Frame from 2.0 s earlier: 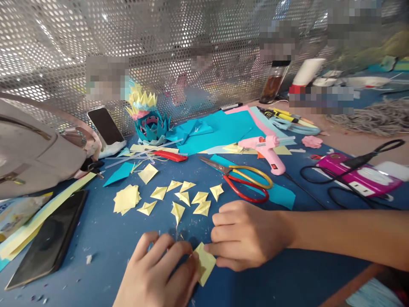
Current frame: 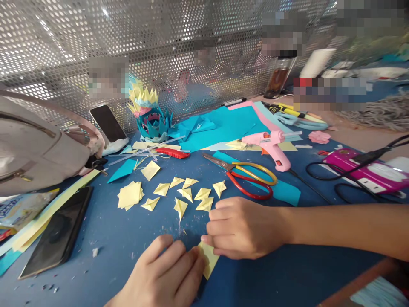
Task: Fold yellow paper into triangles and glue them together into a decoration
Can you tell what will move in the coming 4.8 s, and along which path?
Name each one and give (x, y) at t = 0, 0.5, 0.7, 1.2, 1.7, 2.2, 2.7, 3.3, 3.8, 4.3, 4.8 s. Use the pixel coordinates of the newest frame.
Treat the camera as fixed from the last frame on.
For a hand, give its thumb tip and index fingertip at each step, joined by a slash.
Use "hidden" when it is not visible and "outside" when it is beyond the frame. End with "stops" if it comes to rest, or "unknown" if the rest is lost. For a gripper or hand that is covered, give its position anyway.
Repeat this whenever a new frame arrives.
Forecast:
small folded yellow paper square: (208, 258) (207, 259) (207, 259) (206, 258) (205, 263) (205, 246) (204, 243) (203, 240) (204, 246) stops
left hand: (195, 266)/(203, 257) (206, 258)/(194, 245) (207, 262)/(197, 249) (201, 247)/(201, 238) (199, 250)/(201, 246) (204, 246)/(199, 241) (193, 238)/(194, 245) (191, 234)/(191, 242) (187, 235)/(194, 243) (194, 236)/(196, 245) (197, 247)/(202, 250)
right hand: (211, 251)/(210, 242) (212, 250)/(207, 240) (211, 251)/(206, 241) (211, 257)/(212, 236) (210, 253)/(209, 236) (208, 242)/(217, 240) (209, 233)/(213, 235) (207, 228)/(210, 231) (211, 235)/(209, 237) (211, 236)/(208, 238) (211, 241)/(208, 242)

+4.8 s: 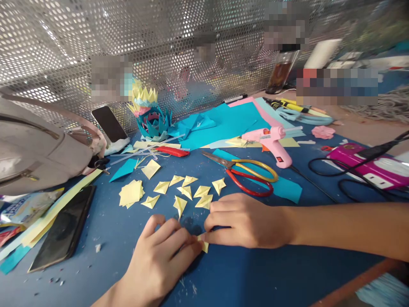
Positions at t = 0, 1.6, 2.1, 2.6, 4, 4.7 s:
small folded yellow paper square: (203, 244) (201, 238) (199, 236) (198, 232) (205, 228) (198, 241)
right hand: (209, 237)/(207, 238) (212, 242)/(209, 231) (202, 226)/(207, 229) (202, 223)/(207, 223) (207, 220)/(212, 225) (211, 234)/(207, 230)

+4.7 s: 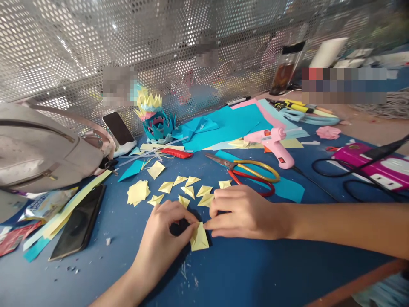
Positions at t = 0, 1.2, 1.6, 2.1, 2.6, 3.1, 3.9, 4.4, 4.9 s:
left hand: (192, 221)/(198, 229) (192, 249)/(203, 240) (189, 256)/(202, 241) (188, 262)/(206, 244) (189, 262)/(207, 246) (188, 266)/(206, 247) (189, 263)/(205, 248) (189, 261)/(206, 241) (193, 253)/(206, 244)
right hand: (212, 231)/(208, 227) (209, 227)/(209, 233) (209, 231)/(209, 232) (204, 240)/(209, 236) (208, 240)/(216, 236) (203, 241)/(207, 236) (201, 231)/(203, 227) (200, 232)/(204, 230) (206, 234)/(209, 231)

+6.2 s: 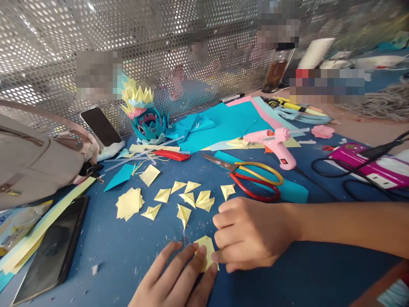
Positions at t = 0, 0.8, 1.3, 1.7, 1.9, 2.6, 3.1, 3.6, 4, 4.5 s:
small folded yellow paper square: (206, 254) (206, 260) (206, 258) (206, 258) (205, 258) (210, 263) (204, 250) (207, 253) (209, 254) (210, 259)
left hand: (203, 278)/(215, 266) (204, 299)/(216, 270) (203, 295)/(216, 269) (200, 286)/(214, 271) (195, 249)/(203, 247) (205, 253)/(215, 251) (201, 237)/(200, 231) (209, 245)/(200, 239) (205, 245)/(201, 236) (194, 252)/(201, 258)
right hand: (222, 267)/(218, 253) (203, 245)/(208, 243) (214, 247)/(215, 247) (208, 242)/(211, 242) (209, 243)/(211, 240) (209, 243)/(210, 242) (212, 241)/(215, 239) (208, 237)/(215, 238) (211, 241)/(218, 240) (213, 245)/(217, 248)

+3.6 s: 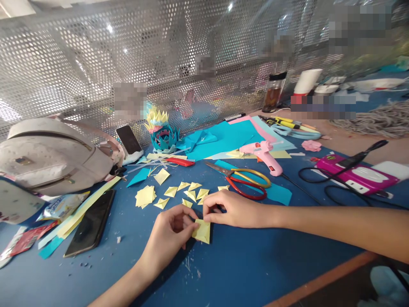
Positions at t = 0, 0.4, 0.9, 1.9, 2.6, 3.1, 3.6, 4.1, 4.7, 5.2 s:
left hand: (203, 222)/(197, 221) (200, 223)/(198, 221) (192, 231)/(198, 235) (199, 240)/(208, 241) unknown
right hand: (204, 220)/(209, 222) (206, 224)/(212, 224) (207, 225)/(211, 229) (210, 231)/(216, 232) (212, 230)/(209, 228) (204, 221)/(209, 225) (209, 240)/(208, 235) (207, 231)/(207, 231) (200, 220)/(205, 222) (200, 222)/(205, 223)

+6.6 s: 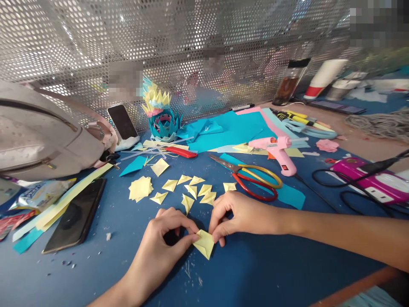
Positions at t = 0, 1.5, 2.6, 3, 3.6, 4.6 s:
small folded yellow paper square: (204, 244) (203, 244) (206, 238) (206, 237) (207, 236) (203, 238)
left hand: (196, 230)/(200, 237) (200, 227)/(202, 235) (196, 232)/(201, 237) (198, 244)/(207, 242) (199, 258)/(210, 244) (190, 259)/(203, 245)
right hand: (208, 240)/(212, 242) (206, 227)/(216, 238) (210, 225)/(214, 230) (214, 225)/(214, 229) (217, 231)/(210, 226) (205, 231)/(209, 231)

